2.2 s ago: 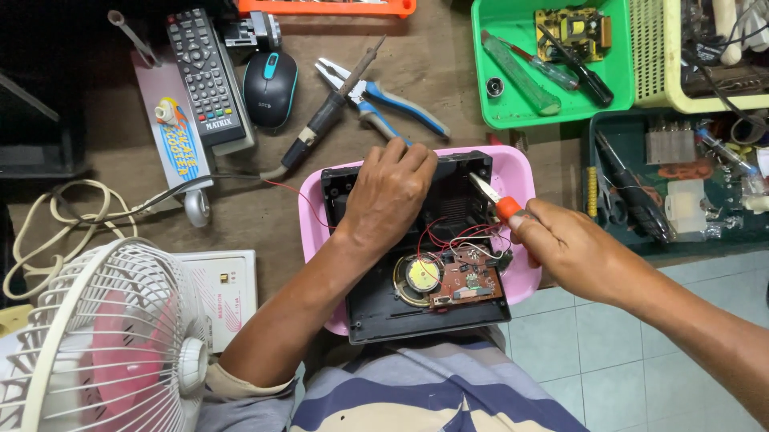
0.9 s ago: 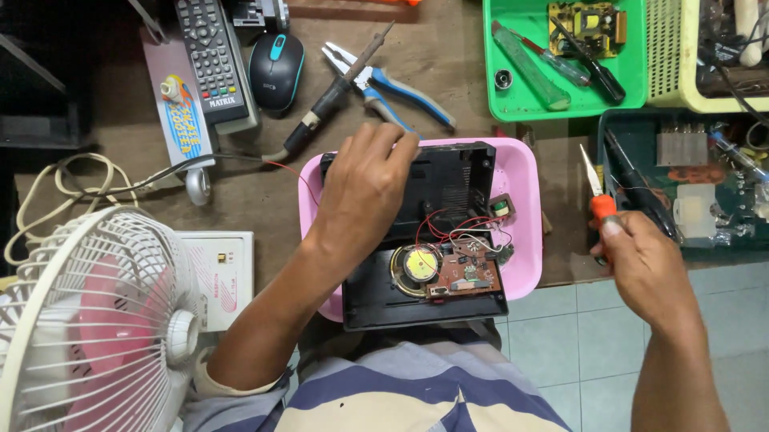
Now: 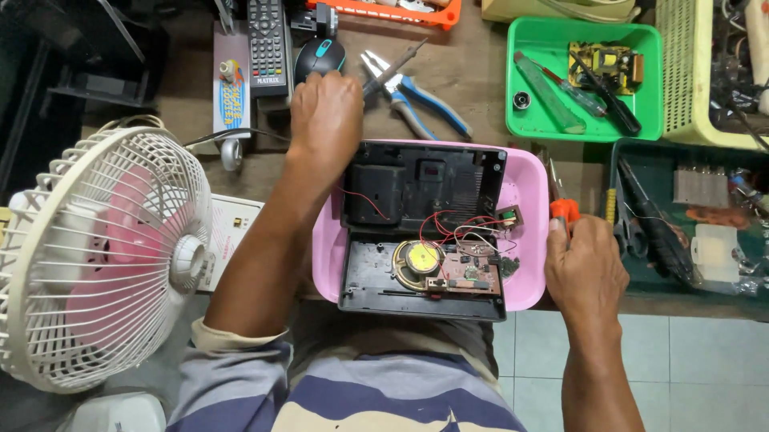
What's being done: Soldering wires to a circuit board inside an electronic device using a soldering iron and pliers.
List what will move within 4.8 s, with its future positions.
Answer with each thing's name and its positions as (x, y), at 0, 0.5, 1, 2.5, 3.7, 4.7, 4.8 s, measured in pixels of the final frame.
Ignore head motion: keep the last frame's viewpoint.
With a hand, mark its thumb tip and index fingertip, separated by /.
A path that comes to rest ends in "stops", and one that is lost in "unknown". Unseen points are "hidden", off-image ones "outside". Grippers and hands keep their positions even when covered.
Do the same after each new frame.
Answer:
soldering iron with black handle: (364, 90) (370, 85) (381, 95) (408, 168) stops
left hand: (338, 102)/(347, 106) (342, 102)/(350, 98) (362, 116)/(359, 107) (373, 178)/(390, 177) (380, 181)/(396, 166) stops

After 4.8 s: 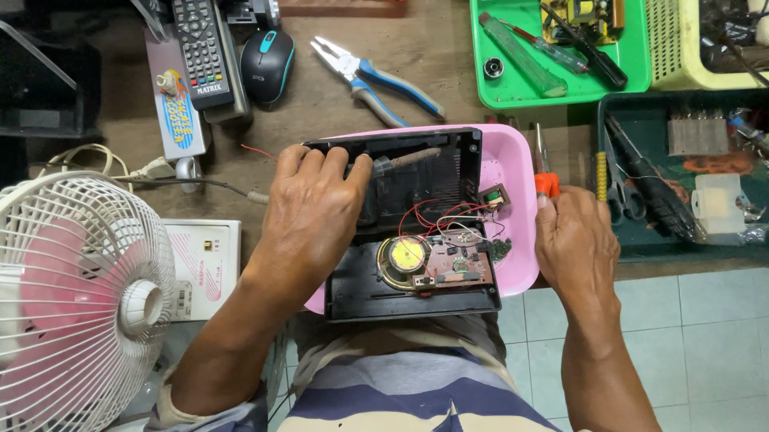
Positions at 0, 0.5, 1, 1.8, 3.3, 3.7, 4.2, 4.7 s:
soldering iron with black handle: (377, 167) (377, 167) (377, 166) (320, 91) (326, 101) (326, 103) (351, 102) (346, 111)
red lead wire of the circuit board: (423, 203) (423, 203) (423, 203) hidden (435, 188) (468, 162) (414, 191) (395, 192)
left hand: (348, 182)/(365, 164) (347, 181)/(364, 163) (346, 181)/(364, 164) (308, 117)/(305, 92) (316, 128)/(317, 104) (318, 136)/(320, 110) (334, 136)/(326, 120) (321, 166)/(362, 135)
right hand: (544, 197)/(548, 211) (545, 199)/(548, 214) (546, 199)/(548, 217) (553, 202)/(561, 209) (472, 216)/(468, 218) (477, 203)/(478, 209) (404, 204)/(415, 209) (396, 200)/(399, 199)

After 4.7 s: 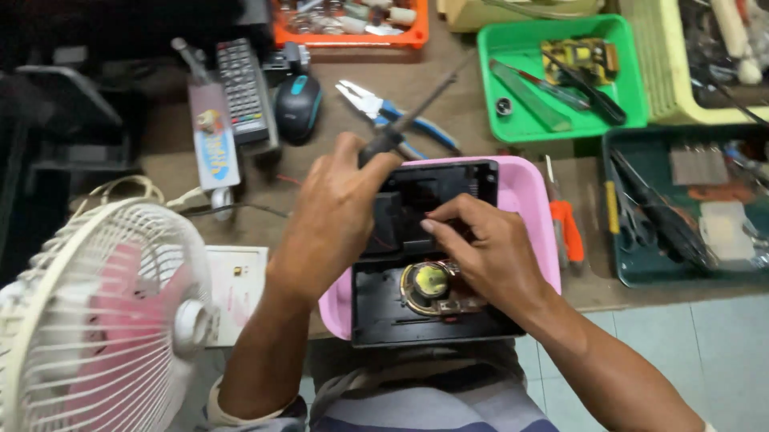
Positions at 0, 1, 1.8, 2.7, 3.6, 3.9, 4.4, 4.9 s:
soldering iron with black handle: (384, 142) (412, 131) (350, 164) (455, 144) (448, 149) (449, 155) (449, 149) (455, 157)
thin silver solder wire: hidden hidden hidden (732, 208) (599, 253) (587, 215) (581, 297) (434, 226)
red lead wire of the circuit board: (428, 216) hidden (400, 236) (461, 207) (456, 173) (462, 178) (458, 174) (472, 182)
left hand: (359, 191)/(398, 163) (430, 177)/(412, 169) (367, 203)/(353, 210) (461, 182)/(444, 182) (456, 186)/(435, 188) (457, 193)/(435, 193) (460, 188)/(432, 187) (457, 188)/(437, 192)
right hand: (428, 223)/(431, 222) (416, 196)/(425, 209) (548, 195)/(545, 186) (695, 199)/(696, 198) (636, 265)/(610, 241) (619, 245)/(604, 226) (594, 277)/(591, 252) (489, 206)/(466, 187)

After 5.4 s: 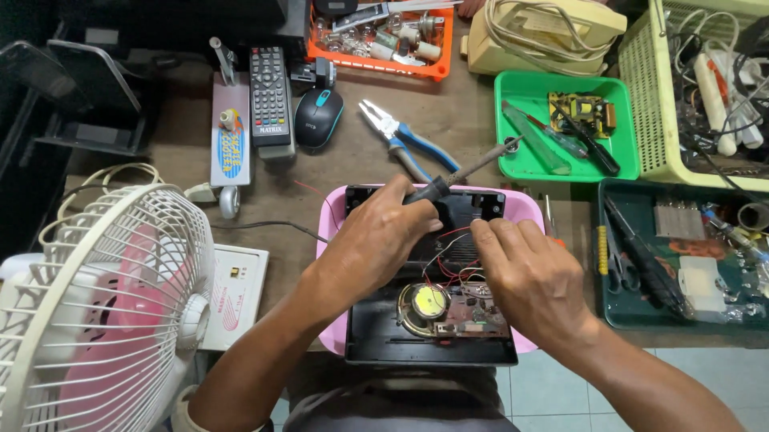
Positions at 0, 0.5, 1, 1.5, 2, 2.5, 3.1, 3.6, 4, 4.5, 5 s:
soldering iron with black handle: (433, 190) (437, 195) (439, 192) (444, 196) (444, 200) (434, 186) (426, 180) (406, 158) (406, 165) (418, 191) (425, 193)
thin silver solder wire: (442, 248) (447, 242) (479, 251) (512, 261) (440, 245) (497, 262) (574, 227) hidden hidden hidden hidden
red lead wire of the circuit board: (453, 233) (454, 226) (459, 217) (463, 219) (449, 254) (456, 238) (456, 238) (440, 280) (442, 276) (428, 240) (429, 246)
left hand: (434, 225)/(431, 226) (441, 240)/(440, 232) (444, 230)/(429, 226) (443, 228)/(429, 227) (441, 233)/(437, 230) (438, 226)/(438, 220) (417, 209)/(410, 176) (408, 184)/(403, 154) (408, 187)/(403, 168) (419, 216)/(412, 195) (432, 220)/(421, 202)
right hand: (490, 237)/(480, 227) (484, 226)/(479, 222) (543, 239)/(552, 225) (547, 254)/(535, 248) (479, 244)/(463, 219) (527, 234)/(514, 224) (590, 253)/(579, 236) (456, 243)/(449, 255) (445, 248)/(453, 251) (439, 275)/(422, 254) (494, 287)/(470, 264)

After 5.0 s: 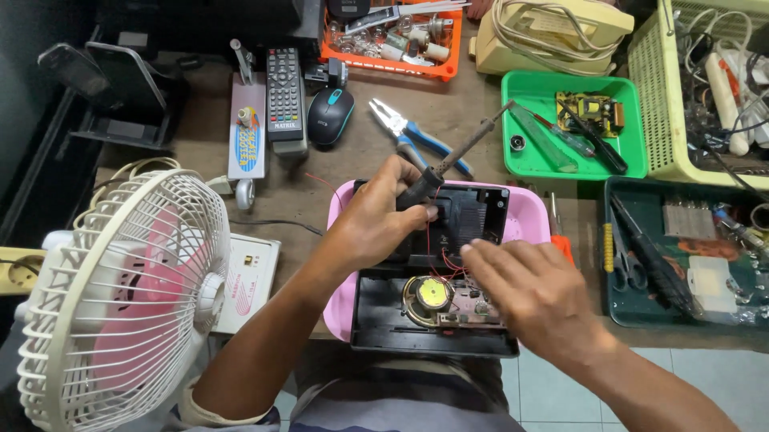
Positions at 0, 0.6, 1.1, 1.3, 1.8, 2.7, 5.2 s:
soldering iron with black handle: (427, 184) (425, 184) (425, 183) (426, 184) (421, 173) (419, 170) hidden
thin silver solder wire: hidden (520, 218) (483, 212) (437, 227) (447, 211) hidden hidden
left hand: (432, 209)/(422, 192) (430, 212)/(417, 192) (427, 217)/(422, 190) (426, 215)/(418, 188) (421, 200)/(413, 173) (426, 195)/(413, 177) (396, 269)/(394, 278)
right hand: (491, 274)/(468, 251) (554, 225)/(550, 222) (491, 231)/(489, 228) (443, 236)/(447, 228) (457, 221)/(447, 210) (471, 222)/(457, 207) unknown

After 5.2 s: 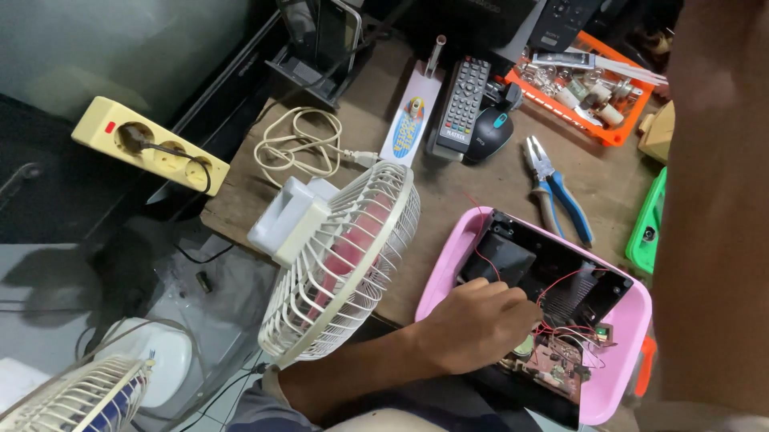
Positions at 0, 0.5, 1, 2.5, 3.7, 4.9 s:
soldering iron with black handle: hidden hidden (685, 102) (572, 207) (552, 256) (544, 248)
thin silver solder wire: hidden hidden hidden hidden (646, 322) (590, 281)
left hand: (526, 314)/(524, 322) (519, 328)/(515, 323) (525, 335)/(517, 329) (544, 229)/(558, 201) (544, 271)/(546, 253) (557, 275)/(549, 255)

